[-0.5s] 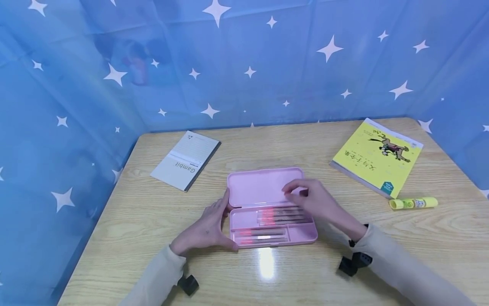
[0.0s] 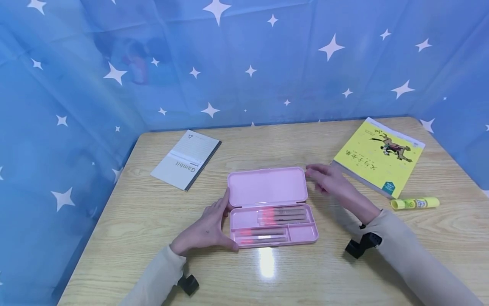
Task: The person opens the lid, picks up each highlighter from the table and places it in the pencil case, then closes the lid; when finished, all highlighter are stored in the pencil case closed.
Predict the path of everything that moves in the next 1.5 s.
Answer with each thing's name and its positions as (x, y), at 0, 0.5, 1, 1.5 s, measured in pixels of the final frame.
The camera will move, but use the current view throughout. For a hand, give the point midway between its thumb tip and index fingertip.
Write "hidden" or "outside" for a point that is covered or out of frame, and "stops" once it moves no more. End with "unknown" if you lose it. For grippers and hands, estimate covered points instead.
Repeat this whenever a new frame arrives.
pink pencil case: (271, 209) (272, 212) (273, 223) (273, 226)
left hand: (240, 217) (242, 220) (242, 224) (244, 227)
right hand: (313, 168) (313, 171) (310, 211) (310, 221)

